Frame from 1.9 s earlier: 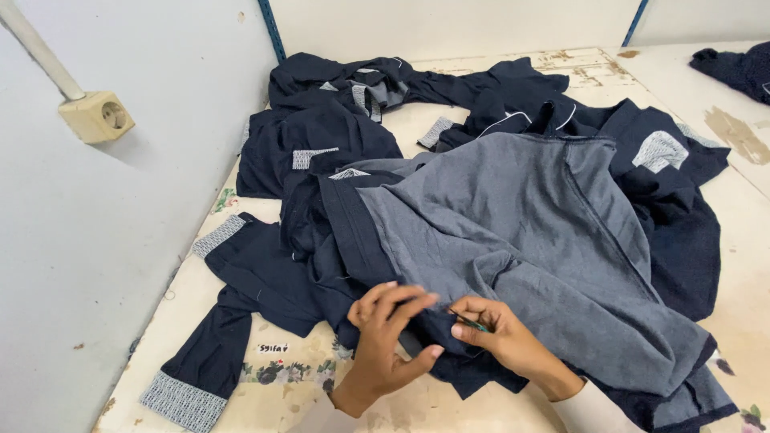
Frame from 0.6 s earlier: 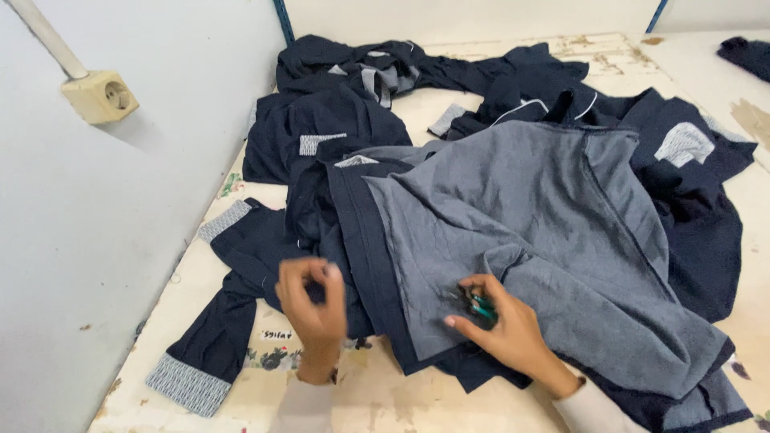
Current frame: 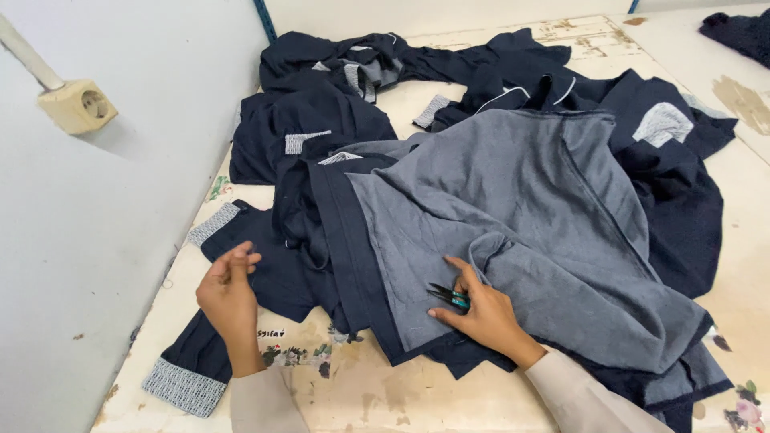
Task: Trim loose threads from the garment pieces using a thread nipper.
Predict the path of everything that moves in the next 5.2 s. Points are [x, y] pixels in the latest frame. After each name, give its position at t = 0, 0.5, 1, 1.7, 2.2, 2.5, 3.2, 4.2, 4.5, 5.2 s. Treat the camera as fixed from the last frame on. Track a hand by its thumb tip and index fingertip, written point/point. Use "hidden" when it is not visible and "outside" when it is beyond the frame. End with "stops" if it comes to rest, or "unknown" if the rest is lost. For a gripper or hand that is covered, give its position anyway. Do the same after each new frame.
teal thread nipper: [451, 297] [485, 395] [484, 310] [506, 322] [479, 327] [433, 355] [469, 384] [537, 240] [537, 262] [478, 298]
navy shirt with grey inside: [505, 235] [498, 262] [487, 282] [488, 276] [481, 275] [477, 275] [498, 285] [519, 296] [526, 286] [527, 280]
left hand: [245, 256]/[254, 247] [325, 324]/[309, 327] [463, 371]/[429, 288] [440, 309]/[437, 314] [437, 301]/[432, 305] [397, 275]/[401, 275] [352, 265]/[343, 265] [476, 319]/[452, 304] [446, 296]/[428, 296] [436, 294]/[425, 273]
right hand: [433, 314]/[446, 266] [489, 405]/[469, 388] [469, 309]/[469, 290] [487, 326]/[491, 300] [463, 326]/[470, 311] [412, 376]/[416, 336] [462, 399]/[442, 397] [508, 237]/[539, 223] [512, 265]/[528, 243] [476, 301]/[478, 291]

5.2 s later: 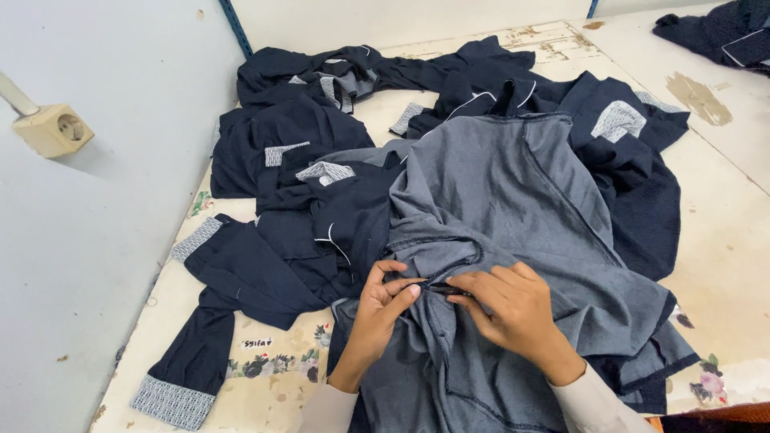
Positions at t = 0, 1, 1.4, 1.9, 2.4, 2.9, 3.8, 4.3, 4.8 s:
teal thread nipper: [452, 290] [505, 313] [494, 364] [461, 308] [439, 310] [469, 293] [495, 329] [442, 304] [433, 309]
left hand: [416, 290]/[405, 271] [412, 287]/[400, 268] [413, 286]/[399, 268] [394, 276]/[383, 259] [398, 278]/[386, 260] [405, 284]/[389, 261] [412, 301]/[400, 324] [409, 304]/[397, 327] [414, 307]/[399, 327]
right hand: [451, 292]/[452, 283] [481, 312]/[473, 313] [500, 362]/[486, 347] [460, 317]/[463, 299] [445, 313]/[438, 304] [435, 299]/[439, 263] [452, 322]/[448, 320] [451, 309]/[452, 299] [440, 315]/[440, 306]

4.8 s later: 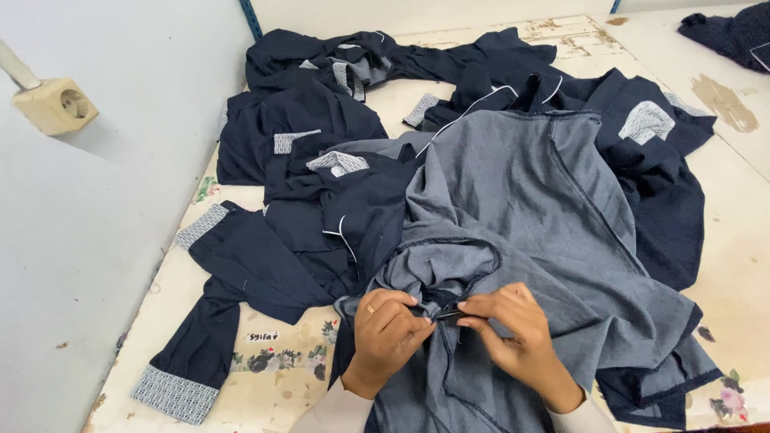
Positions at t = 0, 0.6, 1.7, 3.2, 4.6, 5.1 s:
teal thread nipper: [452, 314] [479, 284] [477, 312] [569, 223] [488, 241] [500, 279]
navy shirt with grey inside: [517, 271] [525, 287] [526, 298] [511, 325] [495, 287] [496, 279]
left hand: [432, 311]/[416, 331] [491, 380]/[464, 382] [421, 310]/[408, 280] [392, 335]/[381, 280] [417, 243]/[418, 223] [446, 260]/[448, 260]
right hand: [460, 321]/[460, 311] [458, 287]/[461, 244] [462, 312]/[466, 302] [561, 230]/[553, 210] [466, 242]/[460, 245] [492, 251]/[474, 246]

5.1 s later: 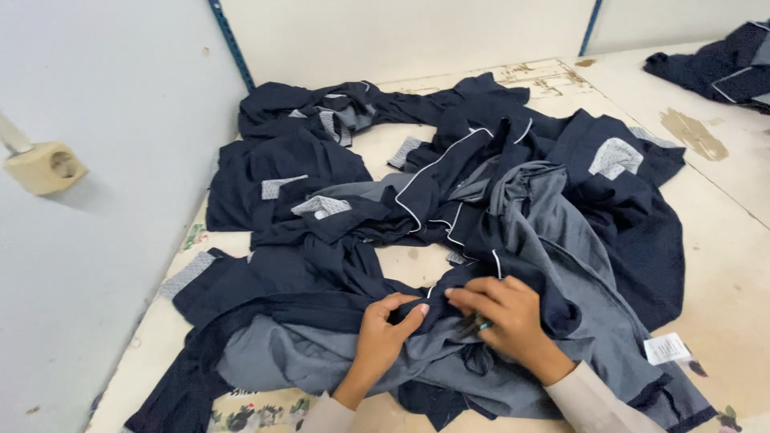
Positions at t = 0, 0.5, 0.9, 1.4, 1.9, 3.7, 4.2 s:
teal thread nipper: [478, 325] [468, 328] [457, 307] [454, 307] [459, 347] [687, 385] [557, 364]
navy shirt with grey inside: [475, 325] [472, 330] [469, 328] [473, 327] [474, 331] [473, 354] [464, 358]
left hand: [425, 306]/[428, 305] [428, 312]/[429, 311] [425, 314]/[430, 307] [428, 318]/[433, 311] [423, 314]/[438, 313] [265, 427]/[266, 409] [187, 386]/[198, 379]
right hand: [469, 296]/[449, 291] [455, 310]/[456, 303] [449, 311]/[454, 299] [449, 312]/[452, 302] [477, 323]/[439, 315] [643, 357]/[640, 337] [533, 371]/[556, 297]

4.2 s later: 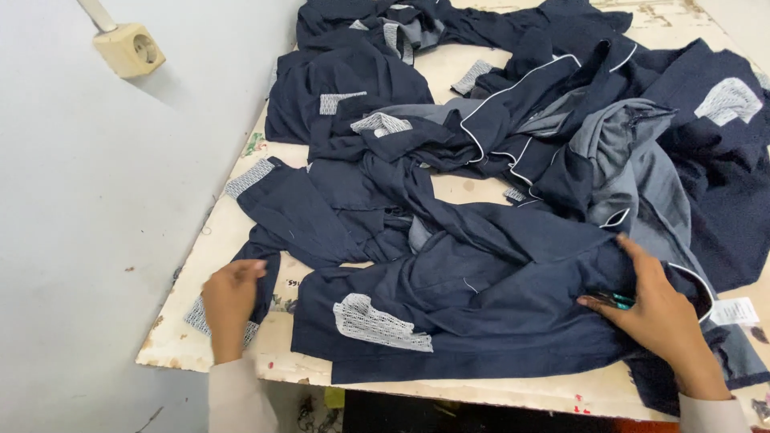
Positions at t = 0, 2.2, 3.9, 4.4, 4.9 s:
teal thread nipper: [611, 300] outside hidden outside [685, 289]
navy shirt with white piping: [716, 144] [624, 156] [509, 208] [500, 219] [482, 248]
left hand: [255, 268]/[264, 265] [435, 127]/[417, 93] [429, 214]/[441, 184] [261, 197]/[244, 164] [353, 267]/[326, 201]
right hand: [584, 303]/[625, 236] outside unknown

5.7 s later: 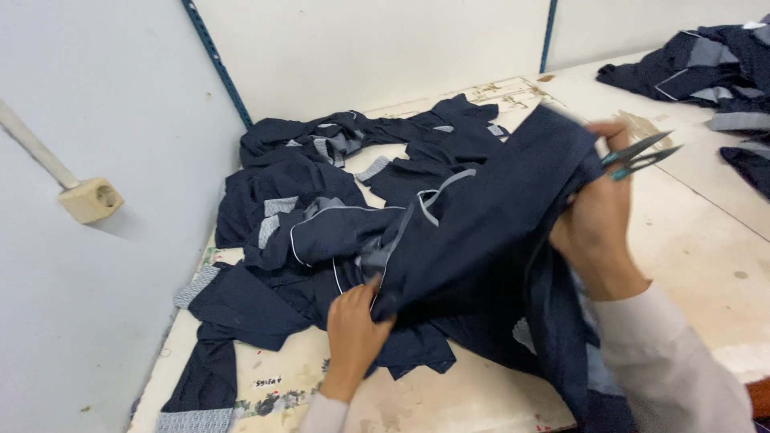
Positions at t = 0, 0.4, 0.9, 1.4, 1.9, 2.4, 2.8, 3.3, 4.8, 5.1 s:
teal thread nipper: [634, 156] [548, 395] [492, 365] [528, 257] [453, 275] [433, 259] [432, 268] [427, 252] [424, 251] [422, 247]
navy shirt with white piping: [469, 259] [415, 307] [417, 325] [436, 295] [425, 274] [397, 268] stops
left hand: [390, 316]/[369, 276] [255, 272]/[259, 243] [296, 350]/[298, 306] [426, 299]/[432, 280] [400, 226]/[402, 204] [380, 234]/[360, 200] [372, 232]/[350, 199] [373, 232]/[346, 201] [376, 233]/[353, 201] [377, 233]/[355, 201]
right hand: [563, 139]/[589, 146] [527, 395]/[506, 401] [503, 391]/[464, 358] [515, 266]/[505, 241] [434, 273]/[430, 257] [429, 250]/[405, 248] [406, 266]/[409, 280] [417, 261]/[418, 251] [413, 255]/[416, 251] [405, 261]/[406, 241]

